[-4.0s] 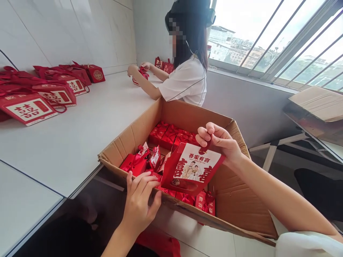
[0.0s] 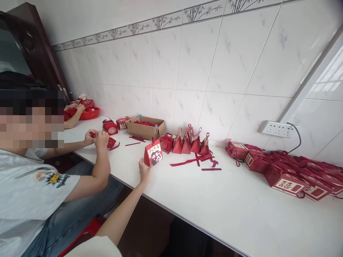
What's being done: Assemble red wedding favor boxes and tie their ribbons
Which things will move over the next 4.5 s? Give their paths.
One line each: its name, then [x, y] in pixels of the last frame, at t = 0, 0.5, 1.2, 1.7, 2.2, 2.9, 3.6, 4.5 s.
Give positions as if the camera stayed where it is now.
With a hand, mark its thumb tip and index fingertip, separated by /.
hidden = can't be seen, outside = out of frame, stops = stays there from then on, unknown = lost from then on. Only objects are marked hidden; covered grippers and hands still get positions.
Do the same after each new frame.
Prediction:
red wedding favor box with cartoon couple and loop handle: [154, 153] [155, 154] [190, 160] [216, 153] [223, 158] [226, 158] [224, 158] [226, 155]
left hand: [151, 164]/[143, 158] [154, 162]/[147, 155] [181, 163]/[180, 154] [215, 136]/[211, 140] [225, 148]/[223, 149] [229, 150]/[225, 155] [227, 149]/[227, 152] [226, 150]/[230, 151]

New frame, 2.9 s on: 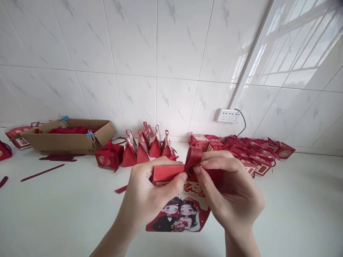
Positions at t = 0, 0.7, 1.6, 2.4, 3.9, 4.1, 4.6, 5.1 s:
red wedding favor box with cartoon couple and loop handle: [180, 198] [177, 196] [181, 186] [178, 196] [183, 195] [185, 194] [185, 192] [184, 197]
left hand: [185, 173]/[179, 186] [181, 172]/[182, 180] [181, 173]/[186, 176] [179, 174]/[181, 180] [183, 176]/[186, 182] [183, 176]/[185, 181] [184, 175]/[186, 180] [185, 175]/[185, 184]
right hand: [200, 169]/[202, 168] [194, 173]/[189, 173] [193, 171]/[191, 173] [192, 168]/[191, 160] [193, 171]/[194, 177] [194, 171]/[195, 179] [192, 169]/[195, 178] [197, 174]/[194, 177]

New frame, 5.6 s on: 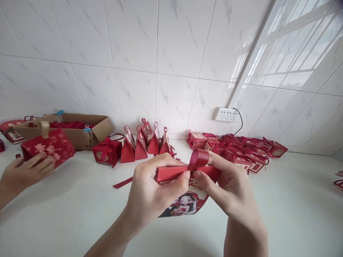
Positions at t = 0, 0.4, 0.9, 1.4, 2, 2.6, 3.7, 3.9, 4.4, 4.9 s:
red wedding favor box with cartoon couple and loop handle: [185, 191] [186, 193] [182, 189] [182, 191] [181, 185] [183, 182] [186, 182] [186, 183] [183, 179] [184, 179]
left hand: [184, 172]/[187, 177] [187, 174]/[189, 177] [184, 173]/[184, 175] [184, 170]/[178, 181] [183, 170]/[183, 167] [185, 170]/[183, 174] [188, 186]/[195, 188] [189, 184]/[194, 178] [189, 180]/[196, 179] [192, 181]/[197, 180]
right hand: [194, 170]/[190, 172] [198, 172]/[194, 175] [194, 171]/[194, 177] [193, 171]/[194, 176] [192, 167]/[191, 173] [193, 173]/[190, 171] [200, 184]/[196, 183] [200, 182]/[195, 183] [201, 177]/[195, 181] [203, 174]/[196, 179]

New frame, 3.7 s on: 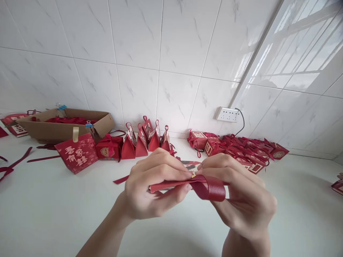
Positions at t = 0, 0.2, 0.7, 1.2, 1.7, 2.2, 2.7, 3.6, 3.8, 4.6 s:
red wedding favor box with cartoon couple and loop handle: [186, 180] [186, 181] [184, 176] [185, 177] [186, 176] [185, 168] [185, 164] [184, 157] [185, 157] [187, 163]
left hand: [189, 183]/[195, 186] [189, 182]/[195, 176] [190, 178]/[197, 177] [193, 179]/[198, 178] [184, 163]/[186, 169] [181, 161]/[186, 162] [184, 162]/[190, 163] stops
right hand: [200, 182]/[197, 181] [200, 180]/[196, 181] [202, 176]/[196, 179] [204, 173]/[197, 177] [197, 162]/[205, 151] [195, 161]/[194, 161] [196, 161]/[196, 162] [187, 163]/[194, 157] [190, 162]/[194, 159] [195, 162]/[195, 160]

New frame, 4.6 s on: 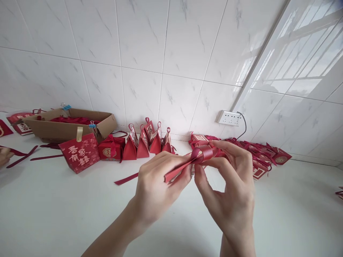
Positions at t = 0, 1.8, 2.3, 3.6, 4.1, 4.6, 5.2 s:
red wedding favor box with cartoon couple and loop handle: [190, 166] [187, 199] [202, 181] hidden hidden hidden hidden
left hand: [188, 164]/[195, 165] [188, 186]/[190, 185] [198, 165]/[202, 174] unknown
right hand: [199, 165]/[198, 163] [194, 187]/[198, 181] [209, 167]/[209, 168] unknown

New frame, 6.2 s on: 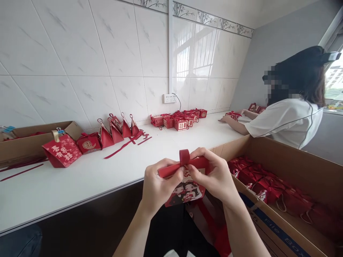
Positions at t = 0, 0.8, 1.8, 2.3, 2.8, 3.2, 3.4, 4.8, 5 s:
red wedding favor box with cartoon couple and loop handle: [184, 182] [176, 195] [169, 190] [163, 187] [158, 184] [154, 182] [159, 186] [157, 173] [158, 171]
left hand: [182, 169]/[183, 172] [173, 179]/[172, 185] [170, 172]/[161, 171] [23, 205]/outside [11, 240]/outside [153, 165]/[143, 158] [159, 167]/[148, 161] [155, 153]/[149, 155] [155, 151]/[151, 155]
right hand: [187, 166]/[187, 164] [176, 175]/[174, 176] [170, 167]/[168, 169] unknown

